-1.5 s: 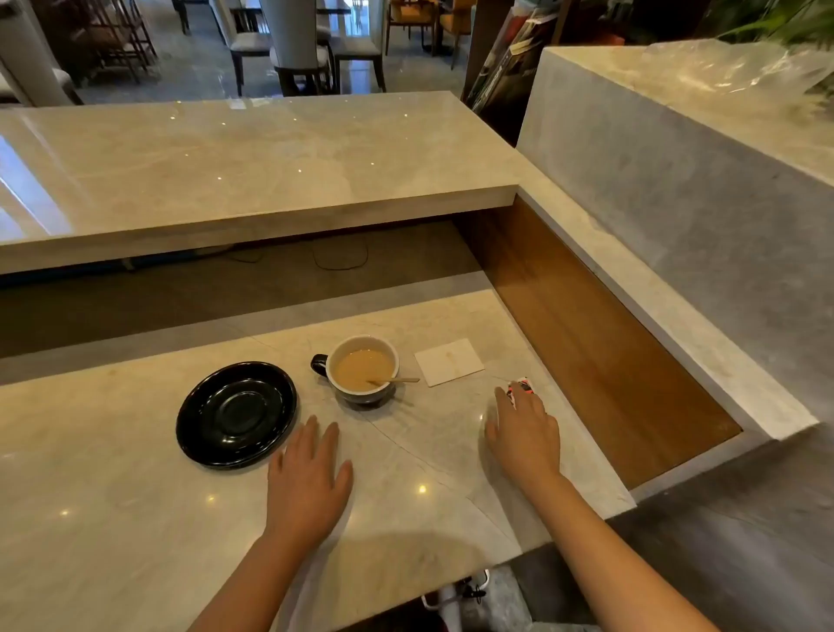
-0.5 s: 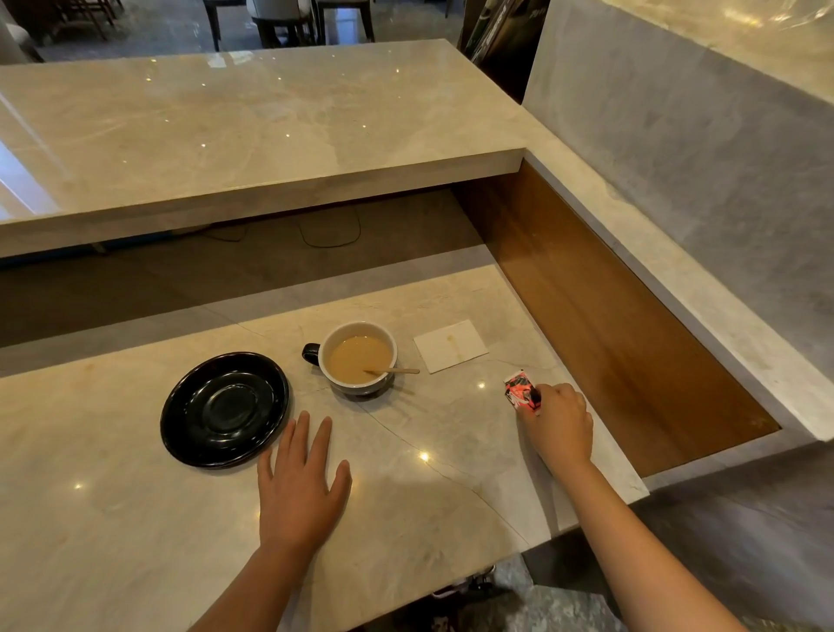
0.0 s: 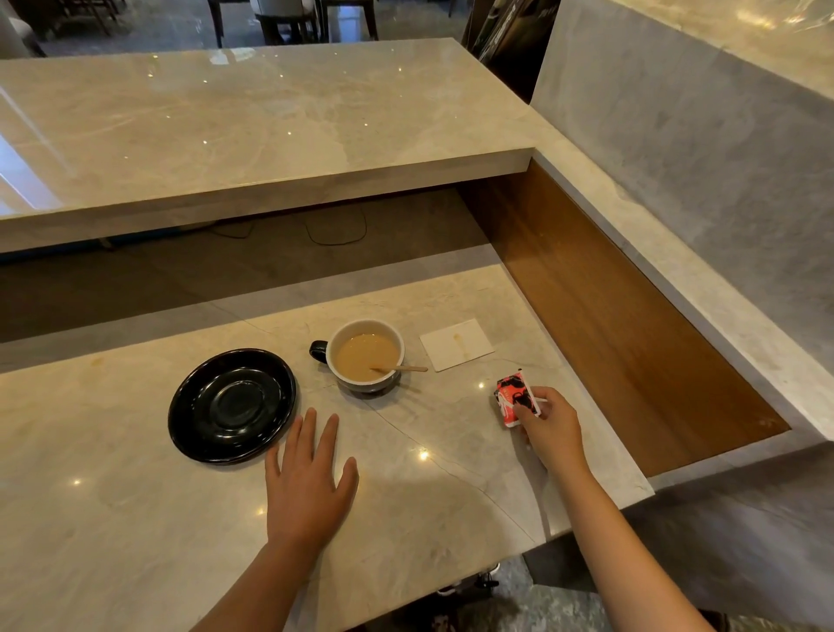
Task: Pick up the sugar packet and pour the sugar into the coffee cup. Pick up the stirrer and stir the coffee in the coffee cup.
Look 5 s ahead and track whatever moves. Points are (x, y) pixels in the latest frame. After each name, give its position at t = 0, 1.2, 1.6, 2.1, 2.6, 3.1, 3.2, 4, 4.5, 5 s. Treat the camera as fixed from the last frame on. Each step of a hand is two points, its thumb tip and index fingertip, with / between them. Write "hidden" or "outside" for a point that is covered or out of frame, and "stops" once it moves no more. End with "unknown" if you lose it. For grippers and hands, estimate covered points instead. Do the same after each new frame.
red and black sugar packet: (515, 397) (386, 324) (387, 320) (454, 315) (534, 377) (532, 379) (531, 378) (522, 376) stops
wooden stirrer: (399, 369) (399, 369) (399, 369) (399, 369) (399, 369) (399, 369) (399, 369) (397, 370) (380, 345) (406, 349)
right hand: (516, 404)/(519, 391) (400, 326)/(391, 307) (400, 326)/(401, 308) (456, 334)/(464, 321) (538, 387)/(548, 378) (535, 388)/(551, 375) (535, 387)/(547, 372) (404, 366)/(418, 353) (387, 340)/(381, 333) (412, 342)/(402, 342)

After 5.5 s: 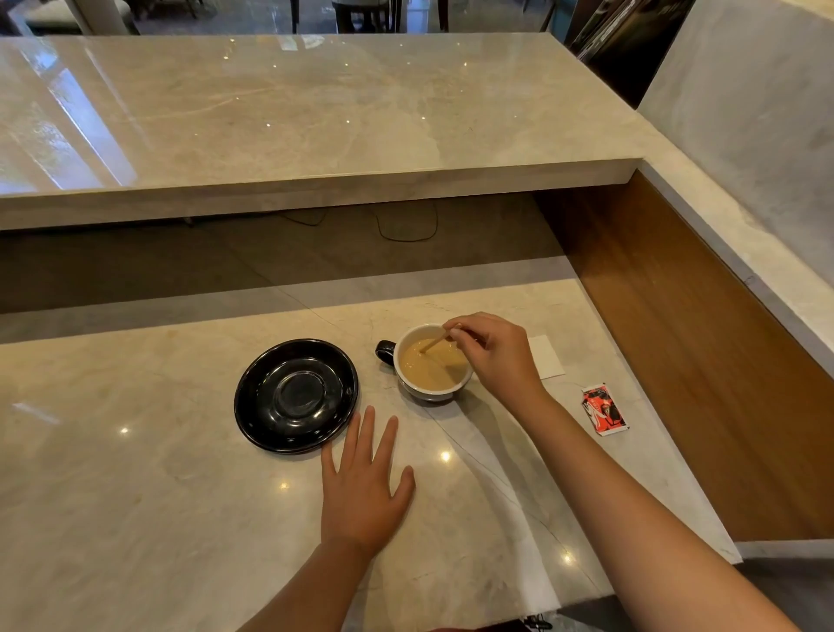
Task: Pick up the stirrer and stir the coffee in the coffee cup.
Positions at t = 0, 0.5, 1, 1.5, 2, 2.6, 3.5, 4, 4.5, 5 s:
wooden stirrer: (443, 337) (475, 361) (453, 342) (477, 357) (454, 354) (469, 368) (477, 366) (493, 367) (523, 358) (547, 378)
right hand: (455, 332)/(445, 326) (489, 353)/(478, 353) (476, 334)/(466, 330) (492, 348)/(480, 348) (470, 358)/(457, 350) (492, 359)/(478, 359) (490, 361)/(477, 360) (534, 360)/(520, 356) (579, 351)/(566, 344) (562, 406)/(556, 387)

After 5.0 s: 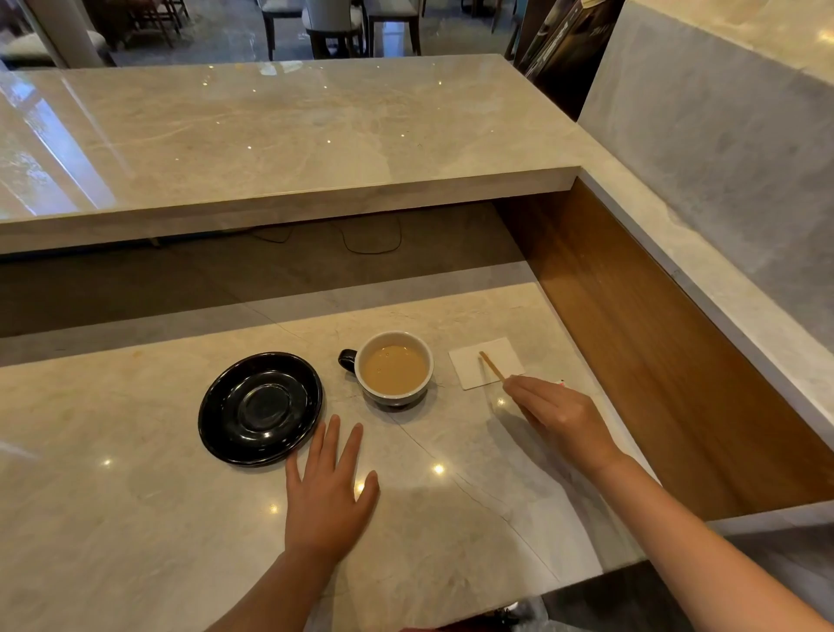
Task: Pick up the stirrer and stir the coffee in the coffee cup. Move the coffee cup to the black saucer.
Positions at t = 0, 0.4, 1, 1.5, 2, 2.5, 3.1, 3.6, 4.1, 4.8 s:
black coffee cup with white interior: (394, 367) (394, 367) (394, 367) (394, 367) (389, 367) (390, 372) (274, 366) (244, 384) (241, 389) (242, 393)
left hand: (371, 470)/(356, 423) (372, 469)/(355, 423) (371, 470)/(354, 423) (373, 469)/(355, 423) (372, 469)/(355, 422) (369, 481)/(351, 430) (364, 498)/(348, 442) stops
right hand: (518, 404)/(511, 385) (529, 425)/(518, 406) (518, 447)/(514, 426) (388, 396)/(396, 335) (380, 402)/(373, 333) (373, 409)/(376, 341) (258, 410)/(261, 332) (230, 426)/(230, 354) (227, 427)/(229, 346) (233, 429)/(232, 353)

